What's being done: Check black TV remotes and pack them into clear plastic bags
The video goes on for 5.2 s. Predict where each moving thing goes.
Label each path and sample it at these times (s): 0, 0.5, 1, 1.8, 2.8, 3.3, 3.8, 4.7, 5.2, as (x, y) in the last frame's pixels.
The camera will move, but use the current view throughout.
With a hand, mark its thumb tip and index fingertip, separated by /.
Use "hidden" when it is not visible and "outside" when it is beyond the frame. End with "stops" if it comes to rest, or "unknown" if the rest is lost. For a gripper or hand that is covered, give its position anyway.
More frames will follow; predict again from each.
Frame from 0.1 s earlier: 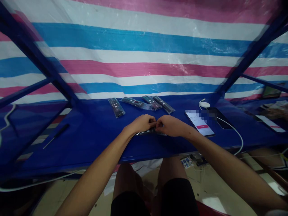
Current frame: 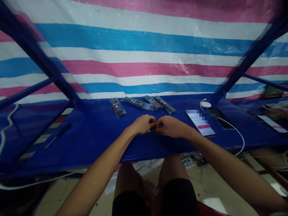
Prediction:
black TV remote with white label: (151, 130) (154, 131) (155, 131) (152, 123) (159, 118) (154, 117) (158, 116) (164, 115) (152, 121)
clear plastic bag: (152, 131) (156, 131) (162, 131) (158, 125) (157, 117) (149, 113) (150, 104) (118, 126) (118, 126)
left hand: (156, 124)/(156, 126) (158, 123)/(157, 125) (156, 137)/(154, 129) (152, 129)/(153, 120) (149, 119)/(153, 110) (135, 101)/(134, 101) (143, 86)/(144, 86) (134, 115)/(133, 109) (134, 104)/(145, 106)
right hand: (158, 129)/(158, 131) (167, 134)/(164, 126) (177, 132)/(175, 126) (172, 130)/(169, 128) (172, 123)/(165, 119) (173, 125)/(166, 120) (174, 126)/(169, 126) (177, 119)/(174, 119) (155, 133)/(153, 118)

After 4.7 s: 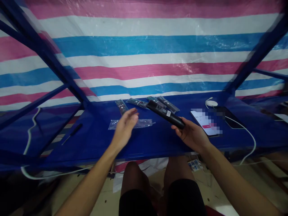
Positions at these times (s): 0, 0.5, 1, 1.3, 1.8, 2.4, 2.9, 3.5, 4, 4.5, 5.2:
black TV remote with white label: (166, 115) (154, 120) (149, 117) (150, 121) (149, 118) (149, 119) (150, 120) (152, 123) (150, 123) (163, 119) (169, 123)
black battery cover: hidden hidden hidden (160, 131) (169, 121) (170, 121) (161, 128) (163, 134) hidden hidden hidden
left hand: (137, 115)/(136, 109) (138, 105)/(148, 107) (134, 106)/(146, 109) (134, 105)/(148, 106) (134, 105)/(149, 104) (134, 105)/(148, 108) (133, 106)/(146, 110) (133, 108)/(146, 111) (133, 110)/(146, 112) (149, 106)/(158, 108) (149, 128)/(148, 114)
right hand: (180, 119)/(177, 118) (158, 132)/(155, 117) (159, 132)/(151, 124) (159, 137)/(152, 126) (175, 118)/(170, 116) (177, 123)/(173, 115) (165, 134)/(164, 120) (159, 138)/(156, 126) (156, 139)/(155, 123) (166, 130)/(167, 119) (175, 129)/(172, 120)

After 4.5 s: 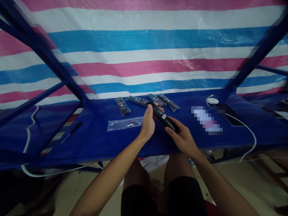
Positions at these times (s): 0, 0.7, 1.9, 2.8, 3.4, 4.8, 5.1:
black TV remote with white label: (163, 117) (169, 120) (168, 133) (169, 128) (163, 127) (162, 131) (169, 129)
clear plastic bag: (126, 124) (128, 124) (127, 127) (126, 127) (126, 129) (131, 134) (137, 134)
left hand: (149, 103)/(158, 105) (149, 125)/(148, 111) (149, 129)/(152, 118) (149, 134)/(154, 120) (150, 134)/(154, 119) (113, 141)/(111, 126) (120, 143)/(117, 125)
right hand: (167, 127)/(167, 117) (175, 127)/(173, 118) (178, 125)/(175, 121) (175, 132)/(169, 126) (169, 133)/(165, 124) (174, 134)/(170, 126) (181, 132)/(178, 123)

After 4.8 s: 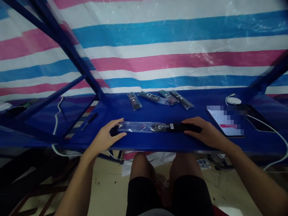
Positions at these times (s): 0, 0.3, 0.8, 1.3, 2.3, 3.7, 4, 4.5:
black TV remote with white label: (173, 127) (181, 126) (170, 128) (154, 130) (141, 130) (152, 125) (163, 118) (169, 117)
clear plastic bag: (142, 127) (148, 128) (145, 130) (143, 130) (145, 130) (156, 123) (169, 113) (169, 111)
left hand: (125, 132)/(123, 119) (132, 135)/(129, 118) (133, 134)/(133, 123) (132, 134)/(133, 123) (132, 135)/(133, 123) (136, 132)/(136, 121) (153, 112)/(155, 102) (171, 98)/(171, 94)
right hand: (186, 131)/(182, 123) (194, 131)/(191, 121) (182, 132)/(179, 123) (167, 132)/(164, 124) (160, 130)/(158, 121) (176, 112)/(178, 114) (187, 89)/(189, 92) (184, 84)/(176, 85)

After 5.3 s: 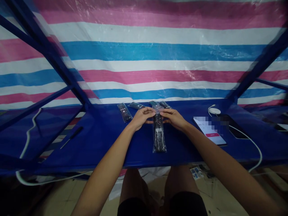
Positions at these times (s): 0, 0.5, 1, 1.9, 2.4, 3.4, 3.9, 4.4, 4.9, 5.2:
black TV remote with white label: (159, 132) (160, 134) (156, 135) (157, 134) (156, 135) (144, 113) (144, 113) (148, 111) (139, 113) (139, 113)
clear plastic bag: (159, 130) (160, 133) (156, 134) (157, 134) (156, 134) (144, 113) (144, 113) (148, 111) (139, 113) (139, 113)
bagged black remote: (166, 106) (166, 106) (166, 106) (166, 106) (166, 106) (169, 110) (172, 108) (167, 105) (153, 133) (151, 135)
left hand: (156, 114)/(155, 112) (153, 114)/(156, 117) (158, 119)/(158, 116) (158, 117)/(158, 116) (158, 125)/(156, 118) (145, 115)/(151, 108) (141, 117)/(148, 111) (141, 112)/(148, 106) (156, 125)/(160, 124) (151, 127)/(160, 124)
right hand: (160, 114)/(158, 111) (160, 118)/(161, 120) (160, 117)/(162, 120) (157, 126)/(159, 120) (158, 121)/(158, 114) (174, 109)/(173, 107) (175, 113)/(175, 109) (175, 104)/(170, 105) (157, 126)/(156, 129) (159, 133)/(156, 129)

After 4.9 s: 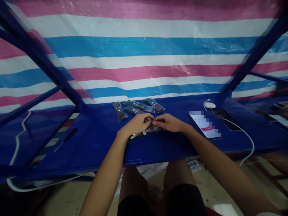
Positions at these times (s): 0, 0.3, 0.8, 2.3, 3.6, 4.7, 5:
left hand: (151, 122)/(156, 121) (147, 125)/(155, 121) (154, 126)/(155, 128) (153, 125)/(154, 127) stops
right hand: (153, 124)/(152, 126) (155, 130)/(152, 127) (156, 133)/(156, 129) (156, 132)/(158, 132) (157, 130)/(156, 131) (158, 131)/(157, 127) (157, 131)/(156, 130)

